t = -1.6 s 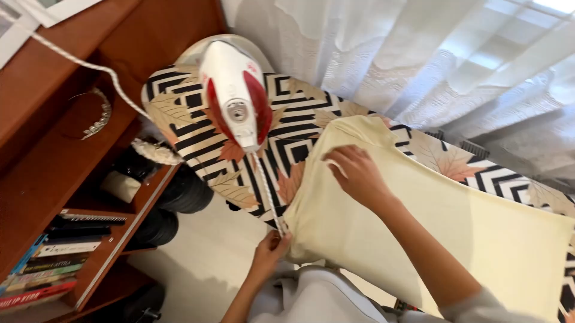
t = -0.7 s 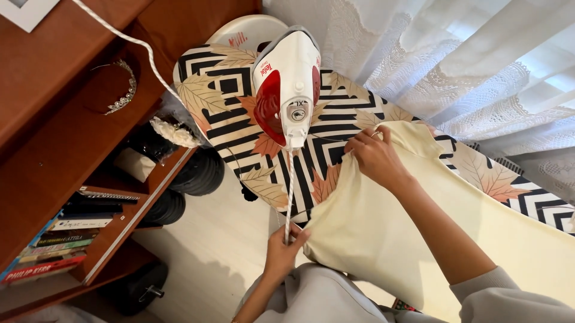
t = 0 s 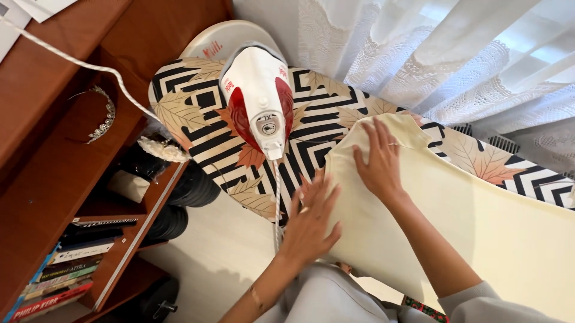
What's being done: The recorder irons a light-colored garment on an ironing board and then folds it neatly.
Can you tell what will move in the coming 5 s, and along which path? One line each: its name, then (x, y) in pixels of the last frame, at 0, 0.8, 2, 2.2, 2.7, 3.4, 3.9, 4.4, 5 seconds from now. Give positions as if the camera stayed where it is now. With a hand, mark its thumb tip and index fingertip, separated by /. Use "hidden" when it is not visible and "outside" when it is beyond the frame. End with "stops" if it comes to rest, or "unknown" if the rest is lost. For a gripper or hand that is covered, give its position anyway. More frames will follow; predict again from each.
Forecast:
red and white steam iron: (257, 100) (257, 100) (257, 100) (257, 100) (257, 100) (257, 100) (271, 94) (296, 119) (388, 234)
pale yellow T-shirt: (445, 220) (463, 232) (467, 239) stops
left hand: (340, 223)/(336, 186) (386, 137)/(380, 120) (394, 153)/(396, 118) (395, 161)/(395, 123) (384, 177)/(372, 139) (365, 201)/(350, 161) (255, 242)/(261, 228) (199, 204)/(199, 195) (284, 191)/(285, 181)
right hand: (355, 147)/(365, 123) (399, 136)/(407, 128) (396, 157)/(417, 135) (399, 166)/(429, 144) (463, 221)/(497, 210) (450, 190)/(473, 174) (266, 139)/(281, 124) (314, 140)/(319, 141) (392, 218)/(400, 234)

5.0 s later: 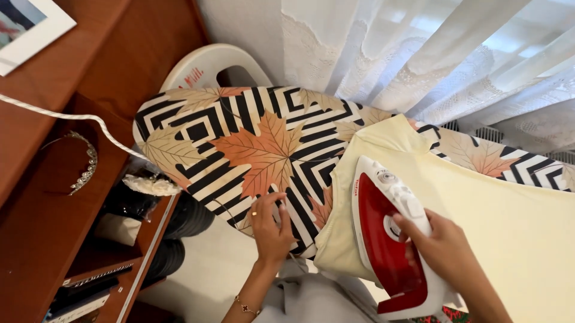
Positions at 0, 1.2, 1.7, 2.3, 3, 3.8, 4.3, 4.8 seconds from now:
red and white steam iron: (395, 235) (380, 180) (431, 222) (441, 210) (484, 225) (551, 264) (516, 242) outside
left hand: (282, 207)/(282, 196) (293, 171)/(293, 162) (330, 169)/(331, 153) (352, 177)/(350, 148) (358, 177)/(353, 148) (373, 184)/(363, 150) stops
right hand: (395, 216)/(405, 230) (370, 150)/(386, 168) (413, 214)/(427, 220) (416, 200)/(428, 209) (459, 218)/(466, 219) (550, 250)/(549, 271) (496, 232)/(500, 238) outside

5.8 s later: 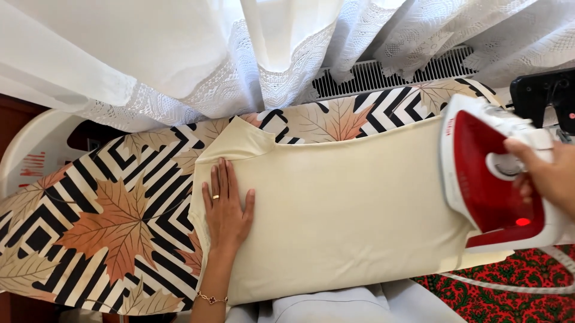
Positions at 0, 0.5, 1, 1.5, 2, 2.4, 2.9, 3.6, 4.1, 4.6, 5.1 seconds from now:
red and white steam iron: (496, 175) (448, 185) (333, 178) (306, 181) (265, 156) (286, 191) (239, 167) (225, 179) (252, 214) (227, 237) (245, 288)
pale yellow T-shirt: (346, 206) (346, 206) (327, 210) (295, 212) (313, 211) (279, 230) (316, 211) (318, 206) (333, 192) (328, 201) (330, 206)
left hand: (252, 190)/(227, 163) (245, 184)/(228, 159) (238, 123)/(226, 112) (238, 112)/(230, 110) (204, 160)/(199, 149) (200, 154)/(193, 156) (197, 173)/(192, 177) (197, 188)/(193, 194) (196, 220)/(195, 228) (206, 254)/(201, 258) (205, 252)/(200, 256)
right hand: (508, 145)/(511, 161) (459, 181)/(461, 165) (331, 180)/(332, 150) (298, 175)/(315, 164) (247, 134)/(276, 146) (269, 173)/(295, 176) (212, 150)/(232, 128) (197, 161)/(234, 162) (232, 204)/(257, 185) (205, 219)/(237, 216) (222, 269)/(253, 267)

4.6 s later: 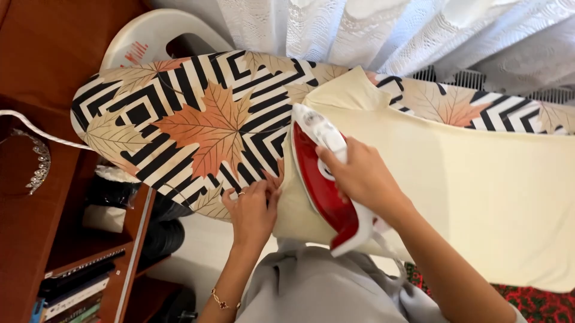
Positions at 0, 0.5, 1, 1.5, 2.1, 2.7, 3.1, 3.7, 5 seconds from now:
red and white steam iron: (327, 176) (328, 232) (328, 217) (453, 269) (547, 296) (479, 233) (571, 256) outside (160, 79)
left hand: (278, 191)/(271, 194) (277, 190)/(269, 192) (276, 191)/(269, 195) (336, 206)/(329, 186) (355, 217)/(349, 183) (358, 207)/(346, 177) (371, 206)/(358, 174) (338, 203)/(327, 173) (211, 228)/(208, 211)
right hand: (320, 148)/(339, 161) (322, 200)/(340, 213) (326, 175)/(343, 192) (454, 224)/(456, 245) (569, 255)/(558, 268) (459, 183)/(467, 201) (571, 209)/(560, 227) outside (200, 133)/(218, 104)

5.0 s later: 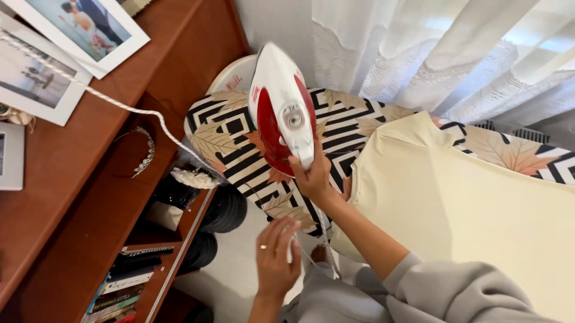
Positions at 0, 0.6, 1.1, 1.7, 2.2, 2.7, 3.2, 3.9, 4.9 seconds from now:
red and white steam iron: (282, 112) (297, 146) stops
pale yellow T-shirt: (463, 206) (463, 206) (480, 238) (514, 240) (513, 187) (488, 205) (488, 206) (485, 199) (518, 203)
left hand: (294, 238)/(295, 222) (366, 219)/(371, 205) (392, 156)/(361, 131) (394, 127)/(384, 120) (399, 80)/(388, 81) (387, 104)/(378, 93) (373, 154)/(351, 161) (352, 186)/(335, 174) (381, 263)/(377, 261)
right hand: (292, 157)/(309, 136) (323, 194)/(340, 160) (566, 205)/outside outside outside outside outside outside (425, 252)/(431, 234)

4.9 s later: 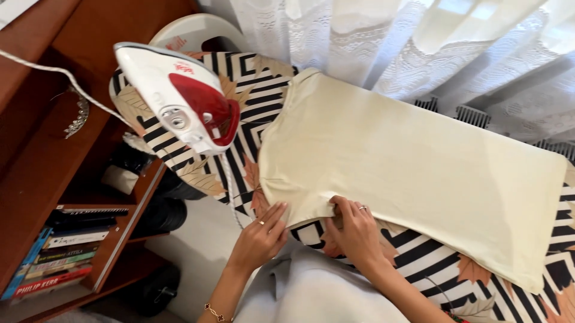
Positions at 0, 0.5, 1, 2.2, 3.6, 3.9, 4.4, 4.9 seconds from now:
red and white steam iron: (184, 99) (184, 99) (184, 99) (185, 75) (287, 151) (281, 166) (273, 172) (341, 147)
pale yellow T-shirt: (404, 170) (383, 161) (361, 145) stops
left hand: (283, 227)/(279, 224) (277, 236)/(272, 227) (294, 195)/(272, 154) (204, 204)/(194, 196) (263, 112)/(262, 113) (245, 109)/(248, 105) (239, 107)/(242, 104) (250, 138)/(246, 129)
right hand: (327, 218)/(333, 201) (327, 228)/(324, 215) (281, 176)/(289, 160) (195, 106)/(206, 101) (291, 115)/(308, 140) (283, 140)/(303, 160) (274, 148)/(296, 166) (335, 123)/(362, 132)

